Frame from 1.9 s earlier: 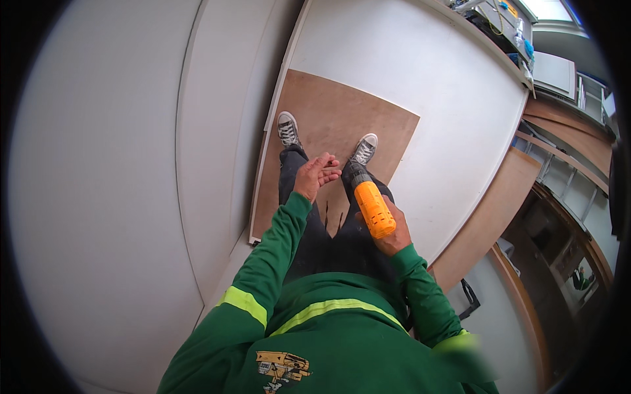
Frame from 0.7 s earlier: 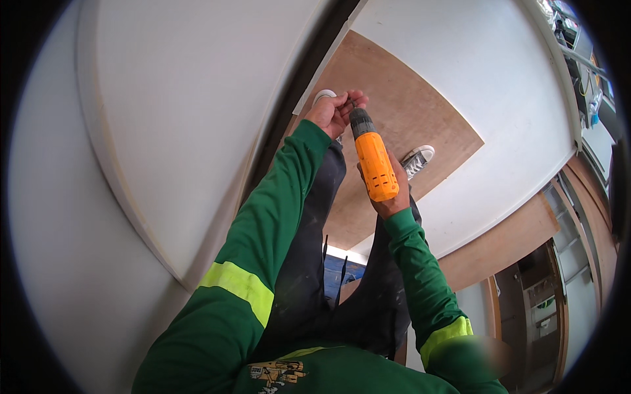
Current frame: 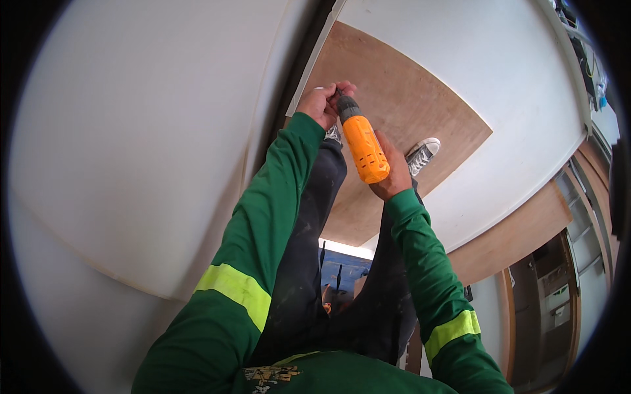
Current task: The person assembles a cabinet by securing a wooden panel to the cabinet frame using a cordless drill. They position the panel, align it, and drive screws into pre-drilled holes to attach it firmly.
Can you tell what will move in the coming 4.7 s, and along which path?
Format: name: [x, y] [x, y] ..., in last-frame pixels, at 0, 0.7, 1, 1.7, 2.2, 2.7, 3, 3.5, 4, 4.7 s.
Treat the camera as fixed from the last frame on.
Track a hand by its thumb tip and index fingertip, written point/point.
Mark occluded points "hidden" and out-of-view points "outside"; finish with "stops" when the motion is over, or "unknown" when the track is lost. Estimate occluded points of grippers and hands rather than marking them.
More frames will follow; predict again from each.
orange cordless drill: [363, 144] [345, 110] [343, 70] [340, 57] [340, 57] [341, 57] [333, 52] [337, 56] stops
small dark screw: [339, 92] [336, 65] hidden hidden hidden hidden hidden hidden hidden hidden
left hand: [332, 83]/[345, 83] [335, 62]/[343, 65] [335, 38]/[343, 42] [331, 31]/[340, 34] [330, 30]/[340, 33] [334, 40]/[344, 41] [338, 131]/[332, 127] [309, 219]/[290, 199] [313, 211]/[298, 195] [317, 211]/[299, 191]
right hand: [361, 158]/[365, 137] [356, 125]/[362, 107] [353, 85]/[359, 73] [354, 69]/[357, 64] [353, 71]/[357, 64] [352, 71]/[356, 63] [345, 68]/[348, 64] stops

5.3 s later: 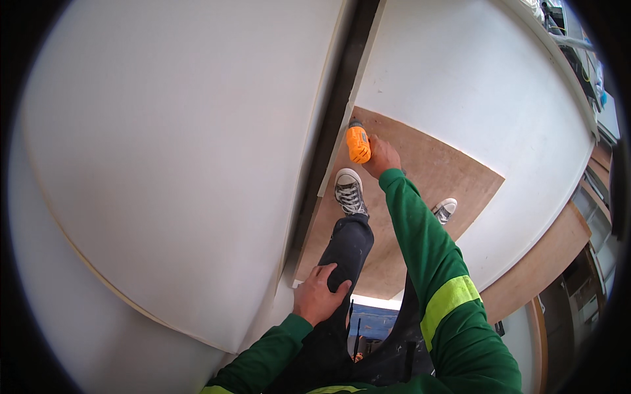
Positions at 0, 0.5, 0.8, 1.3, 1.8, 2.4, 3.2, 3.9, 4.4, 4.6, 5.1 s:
orange cordless drill: [358, 143] [359, 143] [359, 143] [360, 144] [364, 143] [357, 135] [370, 187] [425, 347] [356, 354] [374, 351] [387, 342]
left hand: [348, 283]/[332, 265] [349, 282]/[333, 263] [351, 281]/[335, 262] [354, 281]/[335, 260] [353, 283]/[335, 263] [355, 286]/[338, 267] [353, 288]/[336, 273] [336, 240]/[331, 223] [425, 167]/[414, 147] [481, 263]/[478, 245] [421, 316]/[424, 311]
right hand: [363, 154]/[369, 145] [363, 155]/[369, 144] [364, 155]/[369, 143] [366, 153]/[372, 141] [372, 149]/[374, 139] [370, 142]/[370, 135] [386, 188]/[386, 182] [418, 352]/[419, 351] [354, 353]/[350, 350] [373, 350]/[373, 346] [392, 345]/[392, 343]

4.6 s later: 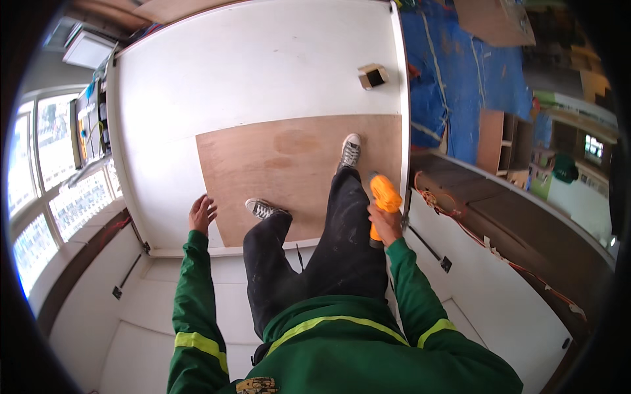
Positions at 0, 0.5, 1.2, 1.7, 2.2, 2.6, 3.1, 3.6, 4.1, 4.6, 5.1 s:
orange cordless drill: [385, 196] [373, 178] [354, 160] [352, 152] [345, 155] [345, 157] [351, 161] [353, 192] [363, 237] [376, 252] [363, 239]
left hand: [206, 200]/[208, 196] [324, 147]/[322, 140] [360, 79]/[363, 75] [359, 77]/[359, 74] [358, 77]/[358, 73] [361, 74]/[362, 70] [383, 88]/[386, 92] [390, 118]/[388, 119] [360, 199]/[357, 201] [375, 210]/[371, 211] [372, 206]/[369, 205]
right hand: [369, 208]/[372, 203] [357, 185]/[358, 184] [348, 157]/[344, 157] [348, 148]/[344, 148] [341, 152]/[338, 154] [340, 156]/[337, 157] [343, 160]/[341, 160] [344, 194]/[343, 194] [355, 236]/[355, 236] [369, 247]/[370, 246] [357, 234]/[358, 233]

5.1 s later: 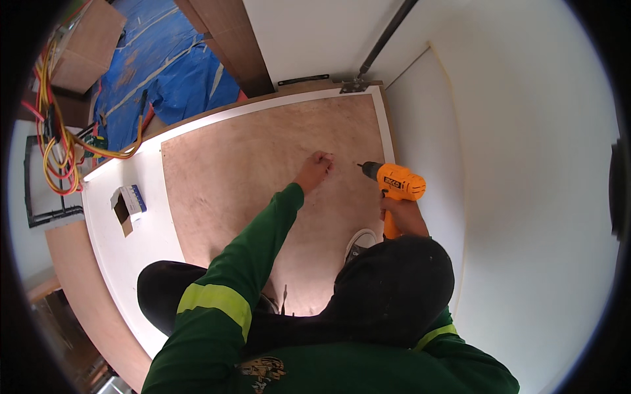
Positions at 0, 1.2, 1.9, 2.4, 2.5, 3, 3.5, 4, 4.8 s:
orange cordless drill: [397, 184] [347, 217] [398, 167] [404, 120] [400, 117] [395, 118] [397, 123] [392, 103] [397, 108]
small dark screw: [328, 160] hidden [341, 138] [342, 103] [341, 98] [346, 101] [349, 102] [350, 101] [356, 105]
left hand: [331, 155]/[333, 159] [313, 155]/[313, 149] [341, 140]/[341, 137] [347, 105]/[344, 104] [344, 101]/[342, 100] [343, 105]/[345, 102] [347, 105]/[348, 103] [346, 106]/[348, 103] [352, 109]/[355, 105]
right hand: [383, 203]/[383, 197] [360, 214]/[364, 210] [384, 186]/[385, 180] [388, 140]/[389, 139] [383, 137]/[385, 136] [378, 134]/[379, 132] [379, 139]/[381, 136] [377, 122]/[378, 120] [384, 125]/[384, 122]

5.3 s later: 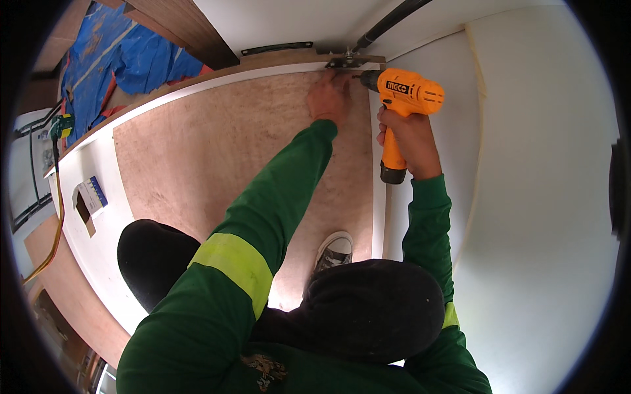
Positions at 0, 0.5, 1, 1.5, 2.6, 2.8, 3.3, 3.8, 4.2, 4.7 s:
orange cordless drill: [406, 95] [404, 92] [404, 94] [398, 81] [406, 83] [407, 84] [404, 86] [402, 85] [405, 80] [404, 78]
left hand: [345, 82]/[350, 77] [347, 84]/[352, 76] [347, 86]/[351, 80] [349, 85]/[353, 78] [353, 88]/[349, 82] [353, 84]/[350, 80] [355, 84]/[355, 79] [356, 84]/[356, 77] [355, 87]/[354, 76] [306, 90]/[301, 67]

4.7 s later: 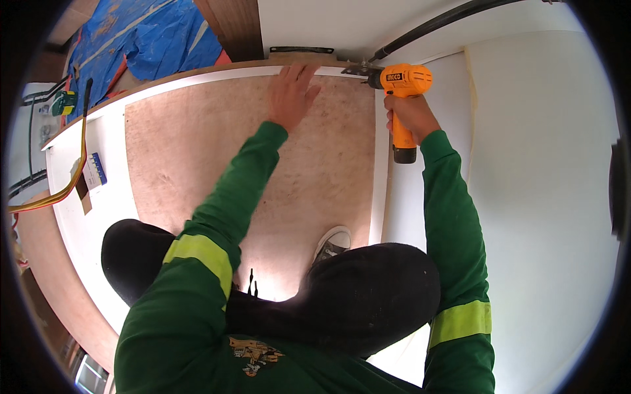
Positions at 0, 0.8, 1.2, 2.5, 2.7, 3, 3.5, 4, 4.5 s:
orange cordless drill: [404, 83] [405, 90] [405, 91] [400, 88] [397, 88] [415, 129] [391, 190] [394, 195] [385, 196]
small dark screw: hidden hidden hidden hidden hidden hidden [312, 129] [338, 149] [340, 153]
left hand: [319, 88]/[318, 66] [292, 73]/[304, 52] [293, 73]/[305, 49] [294, 72]/[307, 47] [294, 71]/[305, 49] [305, 90]/[303, 77] [318, 136]/[315, 127] [341, 156]/[340, 150] [343, 159]/[344, 154]
right hand: [387, 105]/[387, 103] [384, 108]/[387, 105] [383, 108]/[387, 106] [381, 107]/[384, 104] [383, 107]/[386, 105] [390, 141]/[390, 138] [367, 199]/[370, 193] [370, 206]/[372, 200] [363, 210]/[365, 205]

